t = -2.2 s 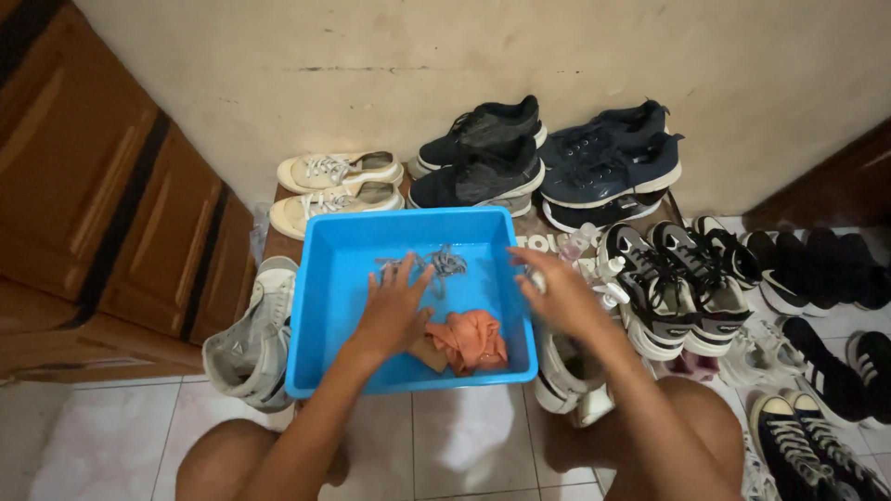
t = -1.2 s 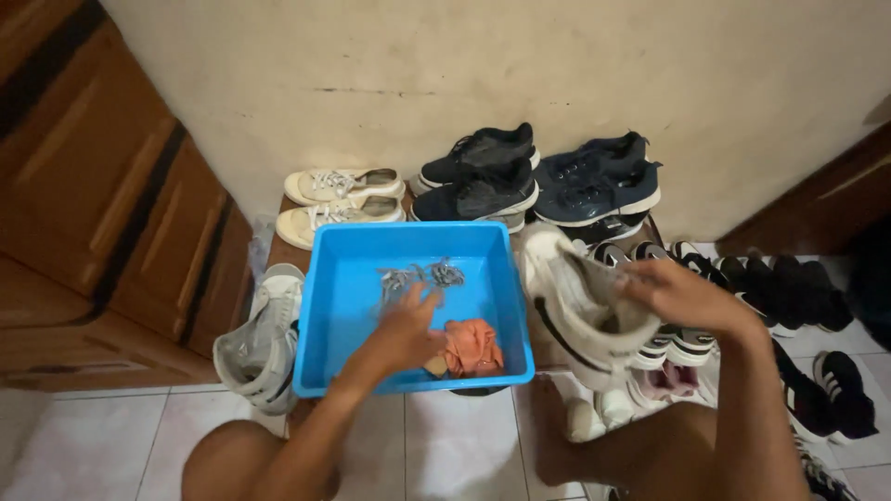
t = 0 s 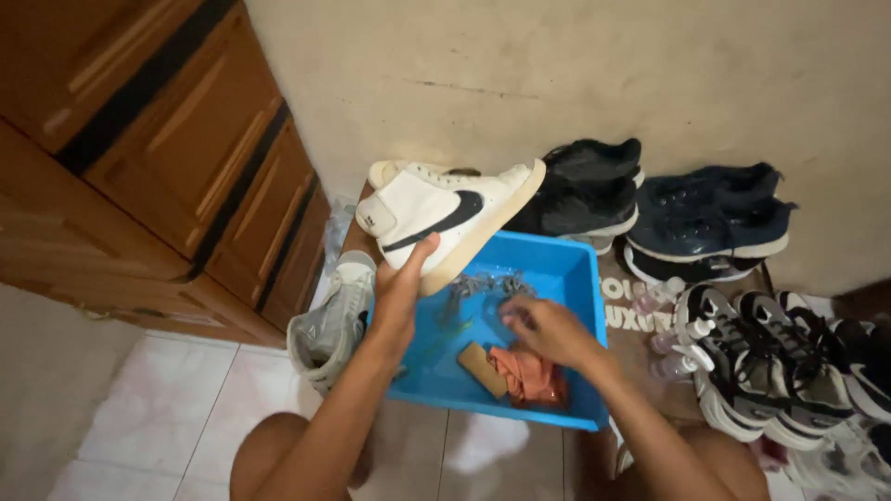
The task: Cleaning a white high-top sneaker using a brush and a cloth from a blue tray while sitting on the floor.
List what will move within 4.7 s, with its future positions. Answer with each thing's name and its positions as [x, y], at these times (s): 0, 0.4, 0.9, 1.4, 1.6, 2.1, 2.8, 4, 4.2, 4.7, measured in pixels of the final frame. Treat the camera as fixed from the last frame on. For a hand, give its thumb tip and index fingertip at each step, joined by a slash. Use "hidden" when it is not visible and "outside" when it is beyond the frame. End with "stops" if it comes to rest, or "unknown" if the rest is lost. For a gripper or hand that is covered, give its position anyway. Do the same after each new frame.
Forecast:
white high-top sneaker with black swoosh: [443, 216] [445, 224] [441, 223] [458, 227] [456, 228] [455, 231] [461, 237] stops
small toothbrush: [452, 326] [459, 326] [467, 327] [498, 321] [495, 316] [511, 288] [502, 269] [500, 282] [484, 300] [491, 296]
left hand: [444, 228]/[425, 242] [440, 234]/[417, 242] [444, 230]/[417, 232] [456, 237]/[434, 243] [454, 242]/[429, 250] [464, 246]/[435, 260] [473, 251]/[436, 264] [477, 257]/[439, 257] stops
right hand: [509, 324]/[504, 316] [434, 348]/[424, 340] [481, 330]/[494, 331] [504, 340]/[503, 338] [506, 336]/[505, 331] [527, 286]/[531, 297] [510, 272]/[512, 275] [513, 277]/[520, 278] [494, 298]/[501, 295] [501, 291]/[507, 288]

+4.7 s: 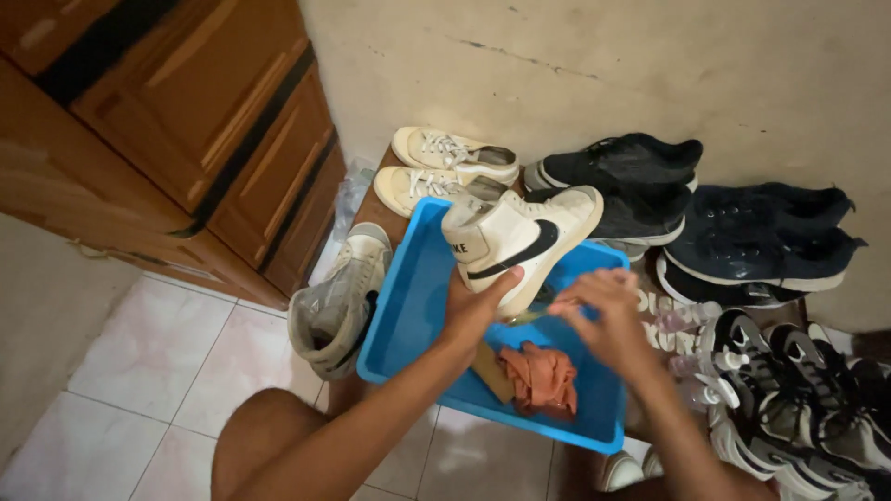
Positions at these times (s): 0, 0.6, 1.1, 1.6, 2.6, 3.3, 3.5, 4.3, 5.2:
white high-top sneaker with black swoosh: [519, 244] [516, 245] [504, 232] stops
small toothbrush: [537, 313] [533, 316] [561, 314] [539, 314] [536, 328] [545, 318] [546, 316] [530, 327] [539, 324]
left hand: [535, 268]/[482, 253] [527, 271]/[481, 261] [513, 251]/[468, 249] [521, 250]/[475, 246] [525, 252]/[474, 247] [527, 253]/[473, 248] [526, 253]/[472, 250] [522, 252]/[474, 250] [525, 259]/[482, 266]
right hand: [546, 307]/[555, 305] [542, 311]/[548, 312] [563, 346]/[562, 320] [542, 340]/[538, 328] [547, 335]/[536, 336] [548, 329]/[543, 334] [551, 334]/[546, 338] [544, 331]/[533, 336] [553, 338]/[544, 340]

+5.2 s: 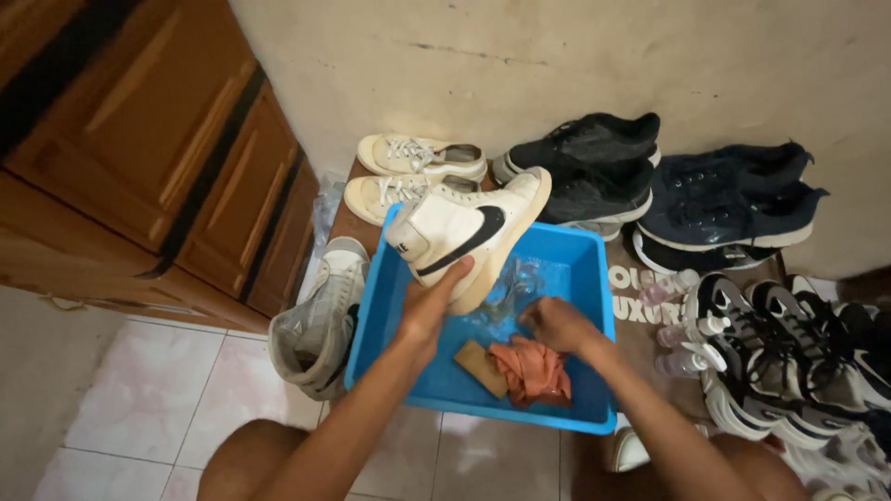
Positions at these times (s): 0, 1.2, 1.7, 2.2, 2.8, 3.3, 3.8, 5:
small toothbrush: [519, 315] [537, 287] [509, 295] [520, 277] [511, 292] [519, 284] [509, 291] [523, 284]
left hand: [486, 253]/[450, 264] [479, 259]/[445, 270] [486, 262]/[453, 273] [487, 263]/[455, 273] [486, 274]/[462, 276] [489, 275]/[462, 274] [485, 272]/[458, 273] [481, 270]/[457, 280]
right hand: [534, 327]/[527, 329] [557, 279]/[570, 297] [522, 291]/[528, 296] [533, 272]/[541, 286] [524, 285]/[536, 295] [530, 278]/[545, 288] [521, 285]/[530, 289] [534, 280]/[544, 289]

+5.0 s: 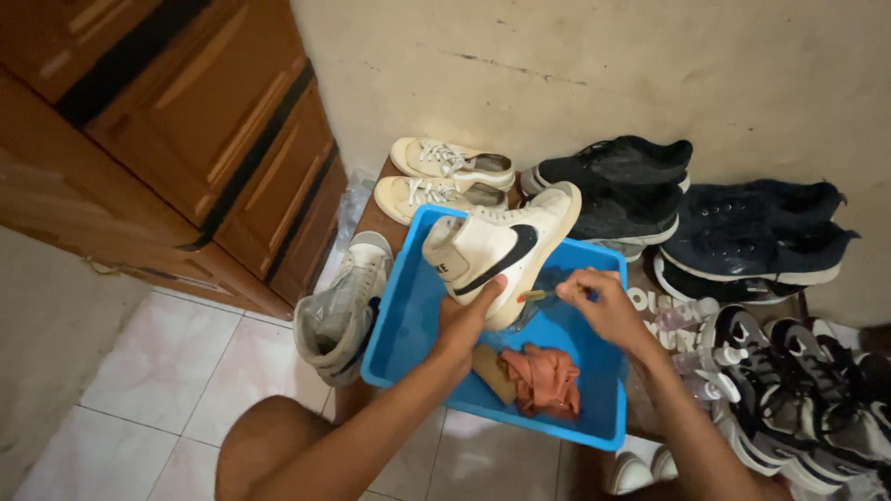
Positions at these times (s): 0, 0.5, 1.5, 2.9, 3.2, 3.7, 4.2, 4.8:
small toothbrush: [544, 294] [531, 299] [518, 320] [520, 317] [516, 314] [531, 298] [547, 284] [529, 296]
right hand: [556, 290]/[565, 300] [542, 293]/[549, 300] [527, 307]/[536, 317] [525, 311]/[542, 315] [524, 308]/[538, 313] [541, 295]/[547, 302] [560, 281]/[569, 291] [542, 292]/[547, 302]

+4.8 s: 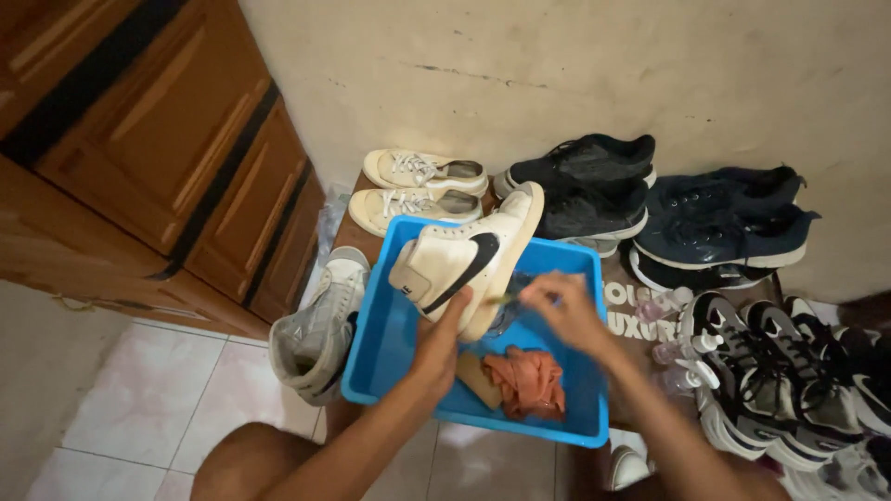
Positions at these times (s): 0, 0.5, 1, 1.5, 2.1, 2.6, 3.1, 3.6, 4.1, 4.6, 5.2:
white high-top sneaker with black swoosh: [465, 260] [465, 259] [466, 257] [465, 258] [464, 258] [460, 259] [464, 260] [463, 259] [465, 263] [469, 258] [447, 251]
small toothbrush: [508, 298] [518, 281] [515, 285] [494, 308] [508, 289] [492, 304] [503, 294] [516, 272] [521, 272] [513, 295] [527, 299]
left hand: [474, 280]/[453, 288] [473, 281]/[456, 288] [471, 280]/[457, 291] [468, 280]/[456, 293] [467, 281]/[454, 294] [465, 280]/[451, 293] [467, 286]/[455, 298] [468, 282]/[455, 299] [473, 285]/[458, 295] [478, 275]/[453, 277] [483, 278]/[425, 269]
right hand: [521, 293]/[526, 303] [531, 282]/[538, 294] [527, 286]/[529, 294] [504, 305]/[508, 317] [522, 289]/[522, 295] [502, 303]/[506, 313] [516, 294]/[516, 301] [530, 277]/[528, 287] [534, 272]/[535, 289] [527, 288]/[529, 299] [533, 297]/[545, 303]

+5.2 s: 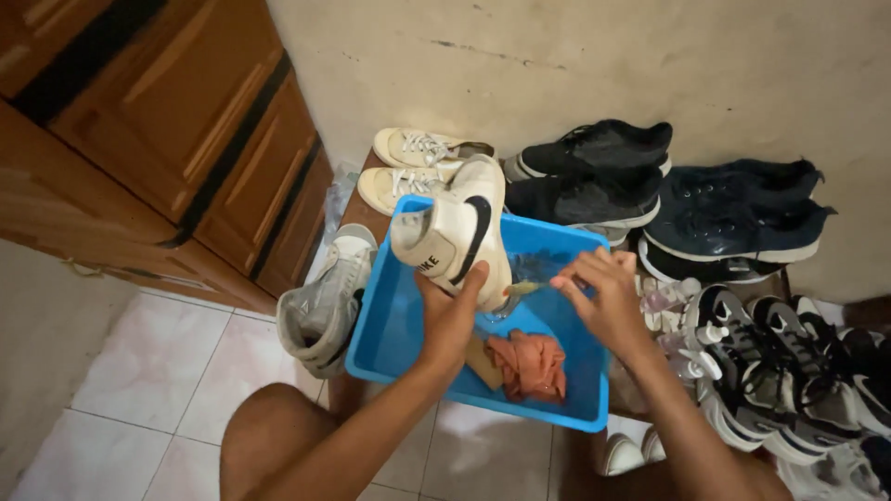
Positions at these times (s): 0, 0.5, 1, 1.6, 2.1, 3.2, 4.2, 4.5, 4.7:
white high-top sneaker with black swoosh: [458, 234] [462, 233] [462, 233] [462, 237] [463, 234] [474, 241] [463, 250] [474, 250] [476, 249]
small toothbrush: [536, 285] [533, 288] [532, 288] [521, 301] [524, 303] [529, 304] [586, 233] [508, 295] [533, 263]
left hand: [493, 262]/[434, 252] [504, 269]/[438, 257] [502, 271]/[446, 258] [497, 274]/[440, 262] [497, 264]/[435, 257] [487, 259]/[473, 262] [448, 255]/[457, 269] [484, 269]/[464, 282] [484, 271]/[464, 282]
right hand: [542, 284]/[554, 291] [547, 281]/[560, 287] [546, 281]/[559, 286] [530, 292]/[545, 296] [528, 295]/[546, 295] [539, 292]/[554, 296] [602, 238]/[590, 262] [518, 285]/[542, 307] [545, 259]/[568, 286]

